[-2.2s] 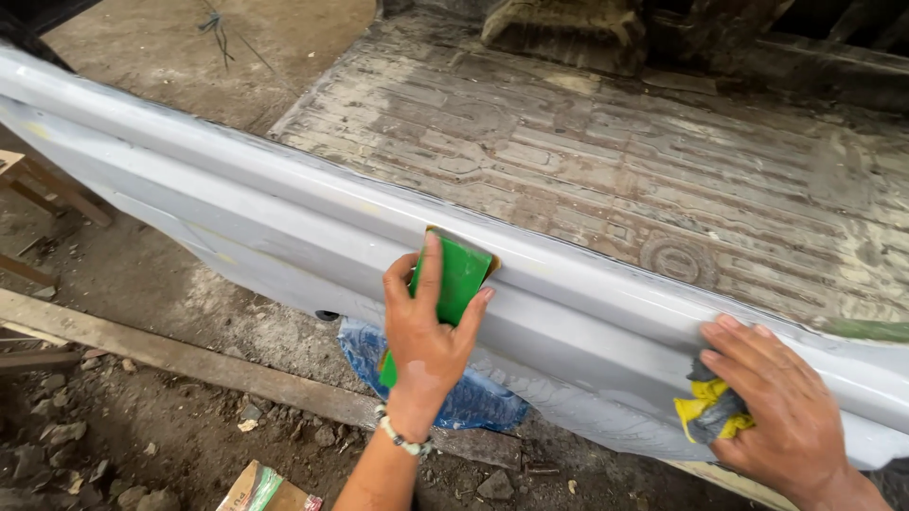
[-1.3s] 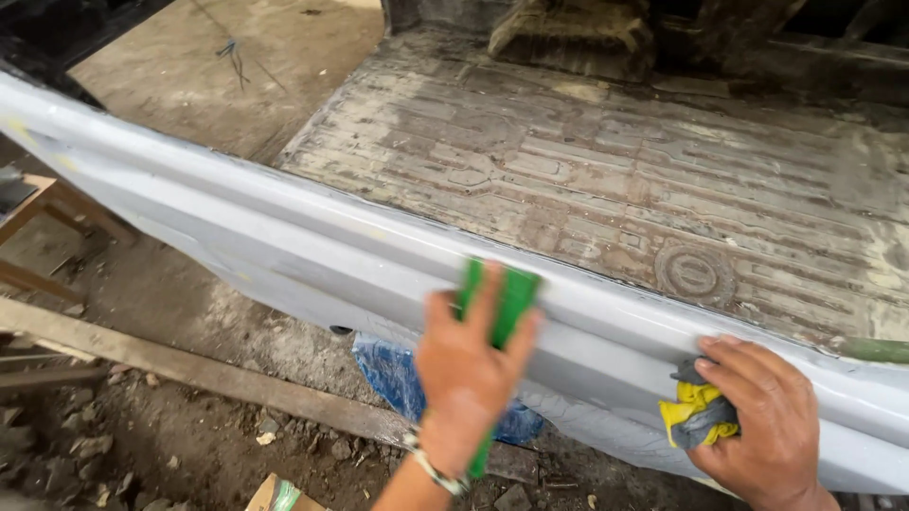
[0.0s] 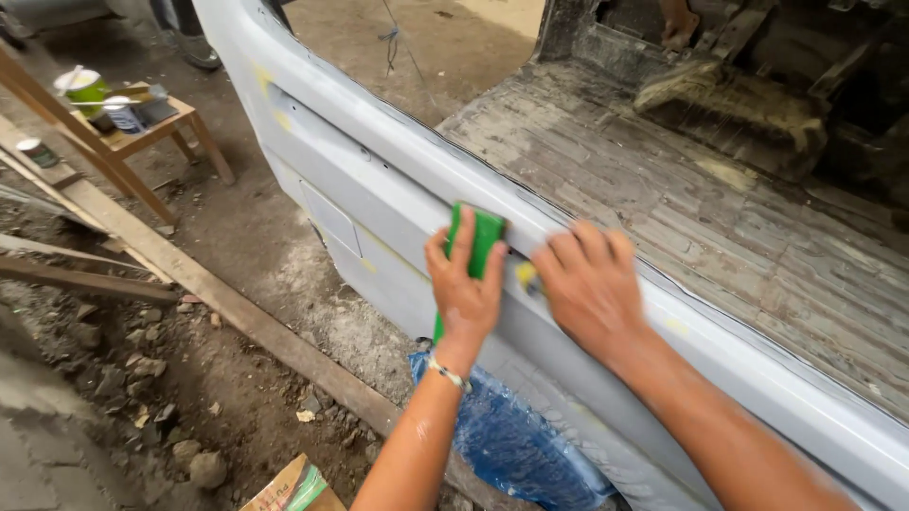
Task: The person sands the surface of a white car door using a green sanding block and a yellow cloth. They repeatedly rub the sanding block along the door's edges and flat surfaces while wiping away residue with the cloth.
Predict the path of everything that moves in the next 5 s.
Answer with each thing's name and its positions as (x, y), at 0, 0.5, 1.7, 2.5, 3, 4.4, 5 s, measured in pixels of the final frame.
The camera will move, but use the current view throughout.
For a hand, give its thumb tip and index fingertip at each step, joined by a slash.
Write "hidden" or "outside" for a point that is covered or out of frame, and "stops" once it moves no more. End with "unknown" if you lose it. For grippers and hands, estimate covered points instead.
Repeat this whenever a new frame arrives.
green sanding block: (470, 261) (475, 246) (547, 302) (534, 280) (565, 320) (368, 140) (418, 195)
yellow and gray cloth: (530, 277) (661, 315) (642, 317) (630, 319) (628, 317) (550, 211) (522, 213)
left hand: (505, 246)/(470, 205) (538, 243)/(507, 197) (579, 285)/(557, 235) (550, 249)/(504, 217) (566, 285)/(510, 255) (425, 149)/(401, 98) (470, 207)/(457, 159)
right hand: (555, 272)/(546, 260) (642, 308)/(650, 292) (639, 317)/(633, 293) (626, 319)/(624, 295) (632, 322)/(621, 295) (543, 212)/(543, 187) (516, 202)/(523, 192)

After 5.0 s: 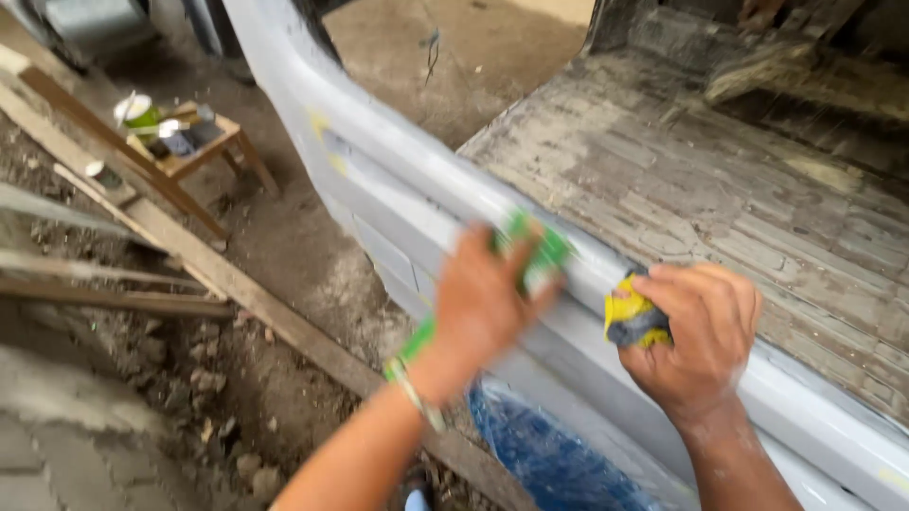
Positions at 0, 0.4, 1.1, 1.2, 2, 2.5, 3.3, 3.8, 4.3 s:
green sanding block: (497, 284) (492, 318) (453, 258) (462, 247) (348, 163) (325, 138) (325, 166) (317, 123) (344, 141)
yellow and gray cloth: (636, 315) (662, 371) (612, 303) (566, 280) (464, 201) (477, 207) (490, 203) (498, 201) (505, 207)
left hand: (562, 298)/(545, 240) (568, 326)/(547, 271) (501, 241)/(477, 190) (505, 242)/(484, 189) (377, 138)/(355, 93) (364, 123)/(338, 95) (348, 147)/(318, 115) (359, 118)/(333, 79) (382, 136)/(357, 96)
right hand: (624, 296)/(640, 291) (674, 365)/(671, 359) (615, 296)/(612, 282) (580, 279)/(569, 260) (480, 195)/(467, 175) (488, 195)/(477, 175) (316, 83)/(292, 47) (505, 212)/(482, 174) (505, 207)/(496, 180)

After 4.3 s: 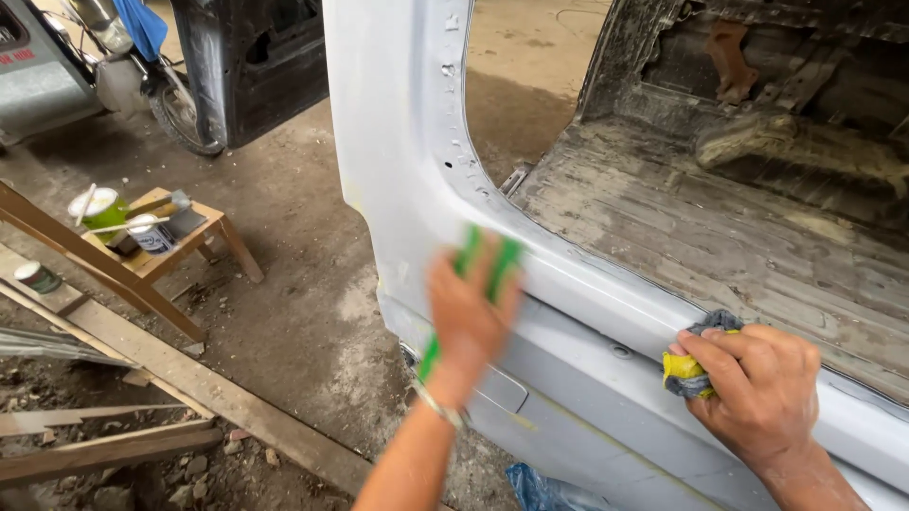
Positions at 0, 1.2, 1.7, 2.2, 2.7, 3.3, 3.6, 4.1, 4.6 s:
green sanding block: (476, 288) (475, 301) (433, 268) (482, 325) (451, 282) (431, 257) (423, 250) (468, 296) (428, 249)
yellow and gray cloth: (693, 365) (700, 370) (698, 373) (645, 354) (648, 350) stops
left hand: (519, 280)/(493, 239) (485, 267)/(438, 238) (472, 248)/(426, 221) (505, 292)/(463, 261) (483, 265)/(435, 237) (479, 248)/(432, 218) (472, 244)/(426, 213) (489, 263)/(444, 232) (472, 240)/(424, 214)
right hand: (680, 358)/(683, 337) (698, 364)/(687, 351) (697, 367)/(688, 348) (669, 350)/(642, 326) (667, 338)/(646, 325) (670, 342)/(652, 327) (665, 341)/(647, 324) (667, 333)/(650, 321) (665, 332)/(650, 320)

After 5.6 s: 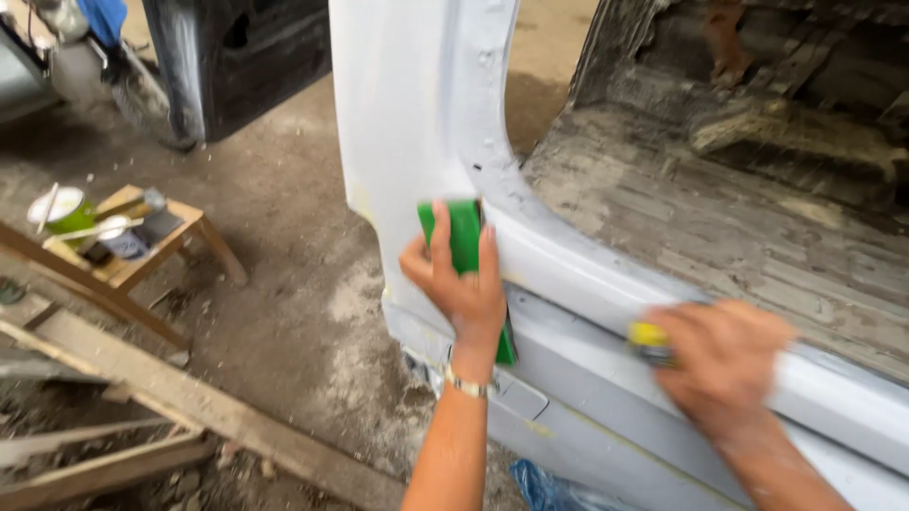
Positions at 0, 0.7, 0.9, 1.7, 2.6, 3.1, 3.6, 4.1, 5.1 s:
green sanding block: (463, 263) (506, 296) (635, 370) (568, 316) (727, 406) (612, 324) (825, 460) (658, 358) (479, 283)
yellow and gray cloth: (653, 339) (853, 452) (897, 463) (868, 440) (860, 441) (878, 462) outside outside (590, 324)
left hand: (491, 235)/(442, 207) (566, 288)/(524, 249) (638, 327)/(587, 288) (622, 298)/(587, 256) (757, 386)/(744, 338) (663, 309)/(610, 276) (852, 440)/(817, 393) (724, 347)/(674, 311) (506, 249)/(470, 210)
right hand: (661, 331)/(651, 312) (811, 421)/(838, 407) (886, 440)/(905, 429) (843, 413)/(865, 414) (841, 415)/(863, 415) (852, 422)/(878, 425) outside outside (584, 310)/(581, 290)

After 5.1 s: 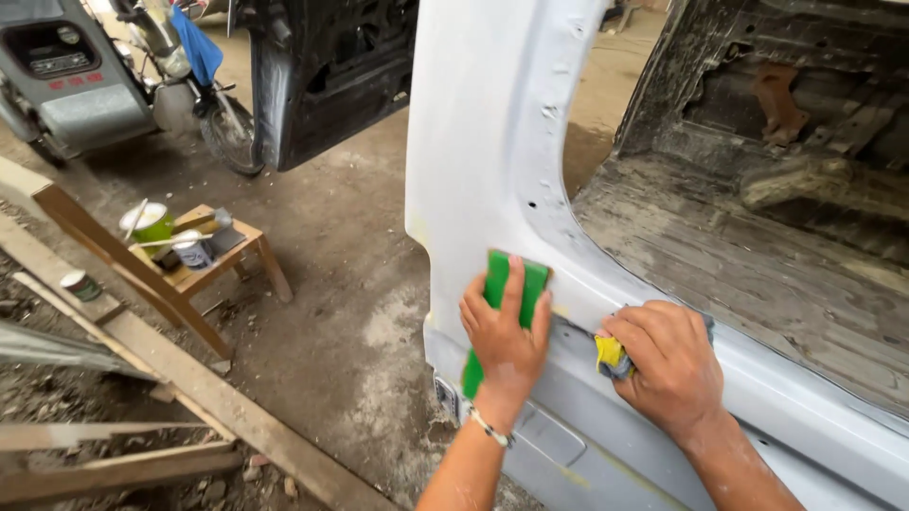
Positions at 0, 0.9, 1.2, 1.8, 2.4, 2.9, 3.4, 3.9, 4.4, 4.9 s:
green sanding block: (508, 309) (484, 273) (482, 247) (526, 270) (520, 274) (520, 268) (519, 295) (548, 355) (494, 293) (559, 340)
yellow and gray cloth: (615, 355) (577, 314) (571, 315) (565, 307) (571, 301) (556, 302) (724, 388) (708, 394) stops
left hand: (535, 279)/(503, 241) (520, 260)/(483, 223) (523, 251)/(461, 197) (527, 245)/(481, 174) (496, 155)/(442, 94) (538, 307)/(509, 246) (565, 302)/(517, 269) (580, 340)/(530, 310) (531, 274)/(486, 249) (587, 321)/(547, 290)
right hand: (609, 341)/(607, 321) (572, 294)/(571, 282) (571, 297)/(566, 280) (574, 296)/(557, 247) (586, 295)/(569, 242) (561, 288)/(547, 240) (690, 349)/(709, 327) (675, 364)/(691, 348) (674, 366)/(688, 352) (675, 358)/(689, 345)

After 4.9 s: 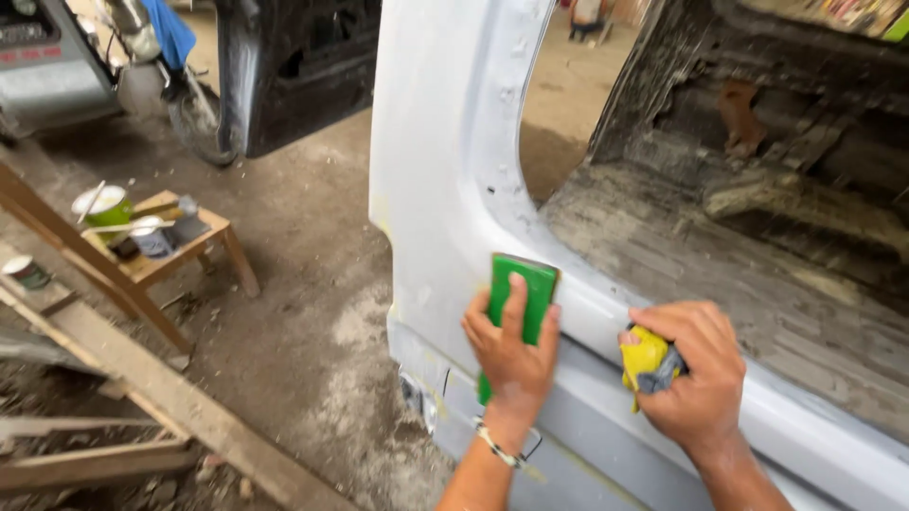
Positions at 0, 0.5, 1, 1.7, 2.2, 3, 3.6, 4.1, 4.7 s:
green sanding block: (518, 312) (463, 255) (508, 326) (503, 311) (468, 265) (497, 310) (467, 275) (481, 291) (423, 286)
yellow and gray cloth: (650, 359) (644, 349) (634, 359) (631, 349) (630, 345) (632, 348) (633, 349) (633, 352) (567, 348)
left hand: (547, 297)/(510, 262) (508, 252)/(467, 221) (538, 302)/(499, 269) (537, 300)/(499, 266) (514, 260)/(472, 230) (503, 271)/(459, 250) (502, 256)/(455, 231) (515, 268)/(474, 238) (450, 253)/(407, 227)
right hand: (625, 328)/(638, 314) (616, 325)/(630, 311) (608, 325)/(621, 312) (607, 318)/(620, 305) (605, 320)/(619, 306) (609, 322)/(620, 308) (609, 321)/(620, 309) (608, 321)/(620, 308) (567, 322)/(567, 302)

